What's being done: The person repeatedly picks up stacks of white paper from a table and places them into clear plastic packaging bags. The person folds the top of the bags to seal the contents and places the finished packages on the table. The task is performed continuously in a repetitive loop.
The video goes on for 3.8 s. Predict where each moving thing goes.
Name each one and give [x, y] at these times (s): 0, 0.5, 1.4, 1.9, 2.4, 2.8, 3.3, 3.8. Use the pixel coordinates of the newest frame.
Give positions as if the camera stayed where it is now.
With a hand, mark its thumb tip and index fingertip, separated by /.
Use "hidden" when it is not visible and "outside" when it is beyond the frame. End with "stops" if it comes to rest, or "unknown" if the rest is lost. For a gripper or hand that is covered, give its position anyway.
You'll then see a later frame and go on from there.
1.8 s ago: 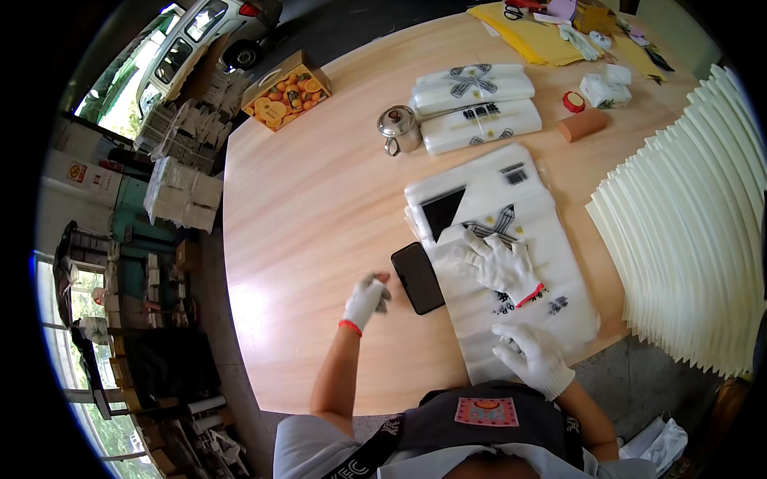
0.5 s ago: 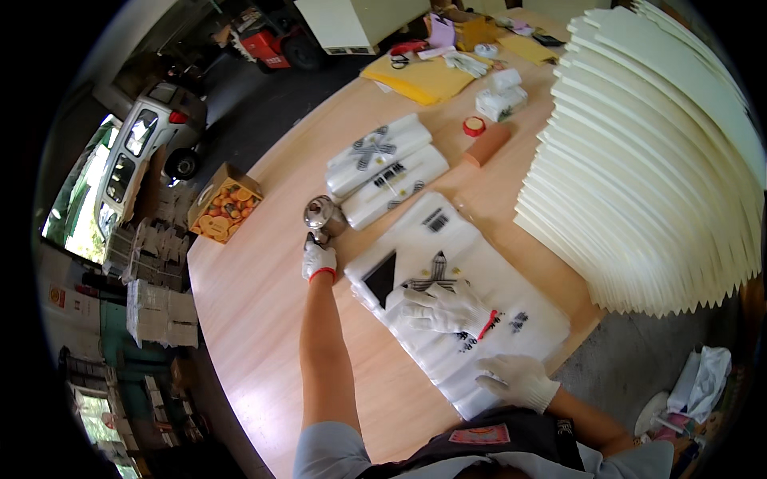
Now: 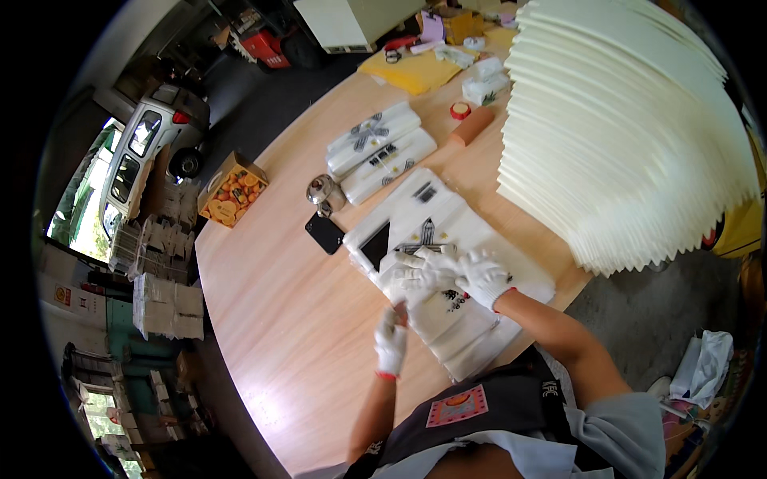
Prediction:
spare white work gloves with red cuffs: [425, 273] [475, 96] hidden hidden [469, 114] stops
clear printed plastic bag: [441, 269] [441, 269] [439, 271] [441, 267] [450, 270] [458, 287] [492, 323] [539, 272]
stack of white paper: hidden hidden hidden hidden [663, 64] [663, 64] [663, 64] [676, 54]
left hand: [402, 317]/[400, 301] [434, 367]/[421, 346] [497, 321]/[484, 310] [473, 309]/[472, 301] [451, 275]/[456, 273] [488, 306]/[493, 285] [556, 348]/[564, 329] [609, 199]/[601, 178]
right hand: [459, 274]/[464, 258] [493, 228]/[502, 204] [575, 346]/[571, 340] [549, 320]/[537, 326] [520, 305]/[522, 305] [549, 312]/[537, 324] [564, 348]/[556, 340] unknown

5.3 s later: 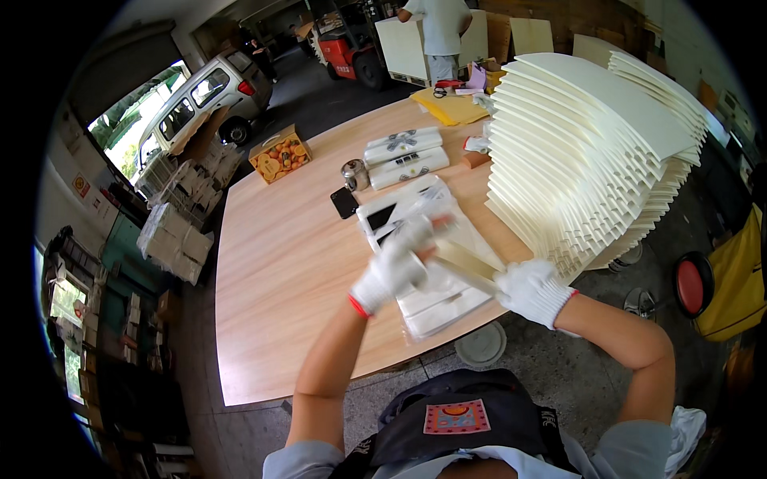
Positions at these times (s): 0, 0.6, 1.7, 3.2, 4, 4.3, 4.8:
clear printed plastic bag: [425, 257] [412, 257] [425, 307] [398, 305] [311, 325] stops
stack of white paper: [461, 263] [445, 270] [426, 315] [400, 301] [310, 321] stops
clear printed plastic bag: [419, 239] [419, 239] [419, 239] [419, 239] [419, 239] [436, 253] [445, 250]
left hand: [431, 255]/[443, 216] [467, 303]/[478, 292] [386, 391]/[377, 399] [373, 376]/[377, 377] [346, 352]/[336, 335] [458, 299]/[454, 292] [449, 276]/[447, 279]
right hand: [506, 290]/[512, 283] [433, 290]/[430, 267] [492, 345]/[502, 359] [471, 343]/[468, 346] [405, 374]/[407, 376] [459, 352]/[457, 357] [453, 288]/[448, 301]

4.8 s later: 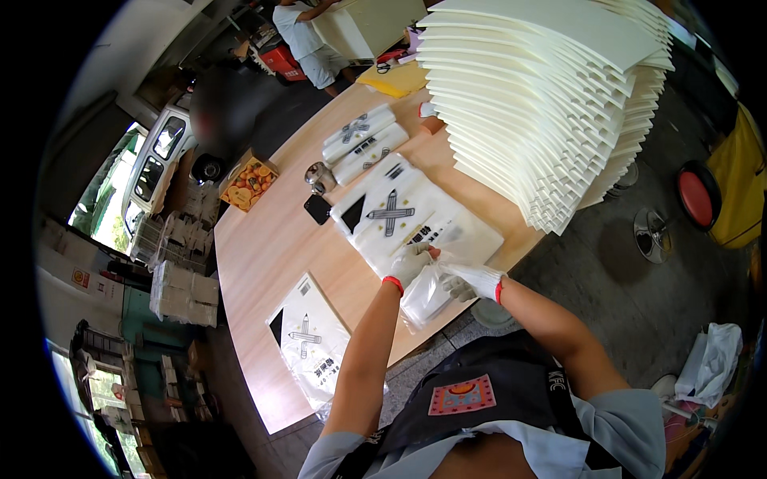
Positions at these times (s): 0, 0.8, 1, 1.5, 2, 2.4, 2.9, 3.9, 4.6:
clear printed plastic bag: [410, 237] [410, 233] [436, 236] [480, 219] [455, 226] [390, 244] [394, 265] [352, 296] [369, 306]
stack of white paper: [557, 22] [557, 22] [557, 22] [547, 12] [532, 121] [486, 129] [436, 217] [399, 302] [391, 297]
left hand: [437, 253]/[436, 257] [440, 228]/[448, 206] [448, 232]/[453, 203] [453, 148]/[460, 138] [433, 84]/[447, 93] [436, 160]/[428, 126] [354, 221]/[360, 193] [456, 316]/[460, 304] [428, 381]/[420, 382]
right hand: [443, 265]/[443, 278] [433, 255]/[433, 247] [444, 267]/[439, 260] [621, 65]/[622, 56] [600, 92]/[589, 54] [514, 153]/[497, 124] [513, 252]/[527, 240] [465, 280]/[469, 261] [508, 326]/[523, 326]

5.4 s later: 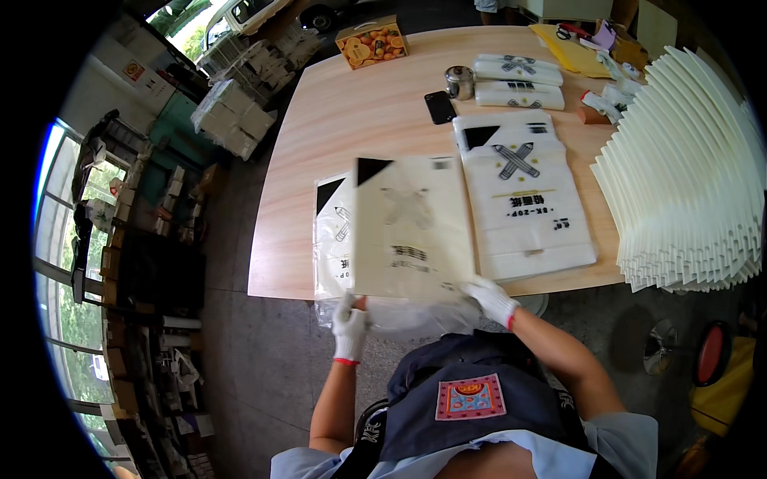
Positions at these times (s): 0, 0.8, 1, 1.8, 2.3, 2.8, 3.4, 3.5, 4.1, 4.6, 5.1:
clear printed plastic bag: [411, 237] [419, 254] stops
stack of white paper: [411, 230] [419, 248] stops
clear printed plastic bag: [524, 192] [524, 192] [540, 199] [569, 214] [623, 238] [661, 228] [653, 237] [666, 223] [598, 197] [543, 200] [516, 239]
stack of white paper: hidden hidden hidden hidden hidden hidden [709, 194] [710, 179] [577, 292] [540, 241] [504, 266]
left hand: [361, 307]/[363, 295] [516, 259]/[517, 246] [531, 247]/[529, 243] [548, 183]/[555, 177] [598, 184]/[597, 179] [684, 145]/[683, 153] [652, 222]/[672, 184] [641, 263]/[671, 220] [542, 279]/[564, 262] [532, 265]/[543, 254] [434, 293]/[428, 291]
right hand: [463, 286]/[456, 283] [466, 315]/[464, 309] [500, 309]/[495, 305] [554, 224]/[546, 235] [689, 249]/[692, 231] [757, 212]/[761, 204] [689, 235]/[698, 204] [674, 232]/[678, 216] [584, 273]/[580, 269] [524, 287]/[539, 258] [548, 301]/[556, 304]

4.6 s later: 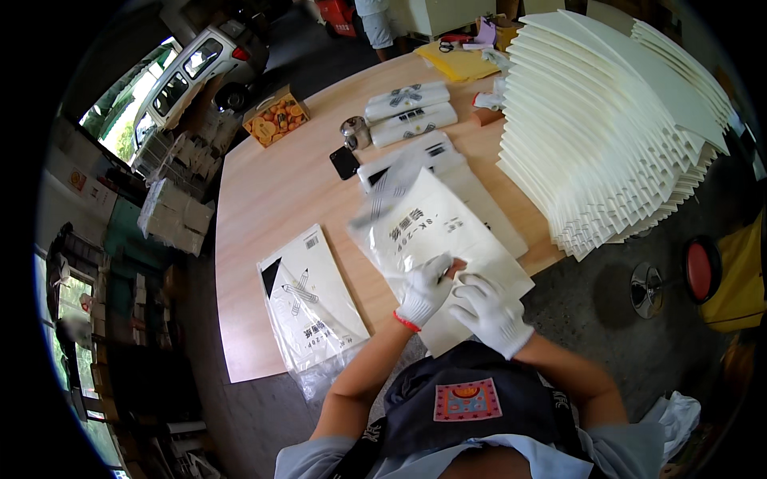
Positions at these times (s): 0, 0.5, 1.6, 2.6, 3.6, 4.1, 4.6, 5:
clear printed plastic bag: [413, 228] [425, 267] [434, 287] [304, 298] [304, 305] stops
stack of white paper: [449, 257] [434, 291] [434, 284] [303, 292] [304, 299] stops
clear printed plastic bag: [443, 180] [443, 180] [443, 180] [443, 180] [453, 218] [447, 220] [480, 220] [465, 231]
stack of white paper: [641, 72] [641, 72] [641, 72] [641, 72] [641, 72] [641, 72] [641, 72] [628, 55]
left hand: [457, 279]/[464, 266] [387, 334]/[381, 333] [405, 360]/[408, 362] [304, 359]/[289, 351] [451, 240]/[456, 244] [431, 201]/[437, 187] [451, 178]/[445, 140] [610, 86]/[612, 104]
right hand: [458, 302]/[461, 271] [493, 305]/[503, 304] [490, 329]/[484, 327] [360, 337]/[369, 325] [465, 251]/[462, 255] [450, 233]/[447, 236] [571, 209]/[566, 187] [671, 107]/[678, 111]

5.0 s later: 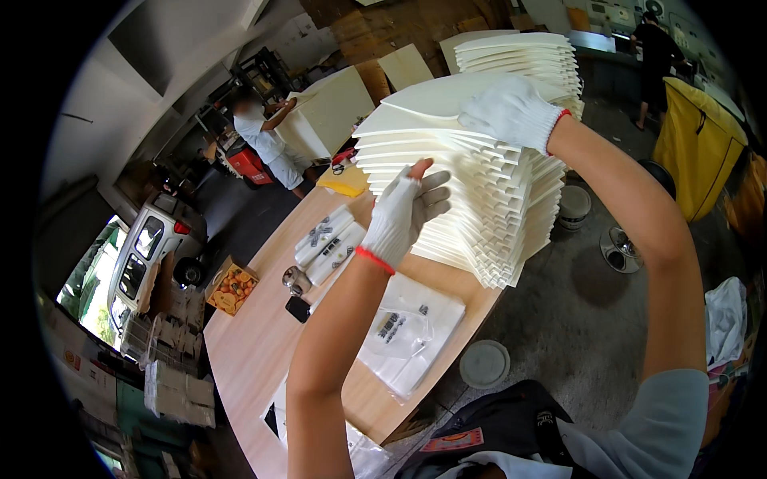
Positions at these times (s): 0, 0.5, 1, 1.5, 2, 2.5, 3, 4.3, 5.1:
clear printed plastic bag: [389, 323] [389, 323] [389, 323] [368, 327] [361, 345] [401, 369] [409, 365] [314, 434] [314, 434]
stack of white paper: [449, 96] [433, 219] [455, 279] [437, 348] [409, 362] [418, 381] [405, 357] [312, 430] [312, 430]
clear printed plastic bag: hidden hidden hidden hidden [337, 317] [337, 317] [337, 317] [337, 317] [386, 300]
left hand: [409, 161]/[429, 166] [336, 236]/[345, 236] [390, 330]/[363, 307] [423, 371]/[436, 359] [415, 368]/[415, 361] [400, 439]/[402, 448] [428, 456]/[424, 455] [411, 368]/[405, 362] [406, 353]/[410, 349]
right hand: [472, 126]/[484, 121] [497, 167]/[479, 149] [470, 321]/[477, 313] [430, 341]/[428, 337] [428, 350]/[426, 336] [481, 374]/[491, 371] [507, 380]/[516, 378] [433, 424]/[433, 422] [421, 356]/[422, 359]

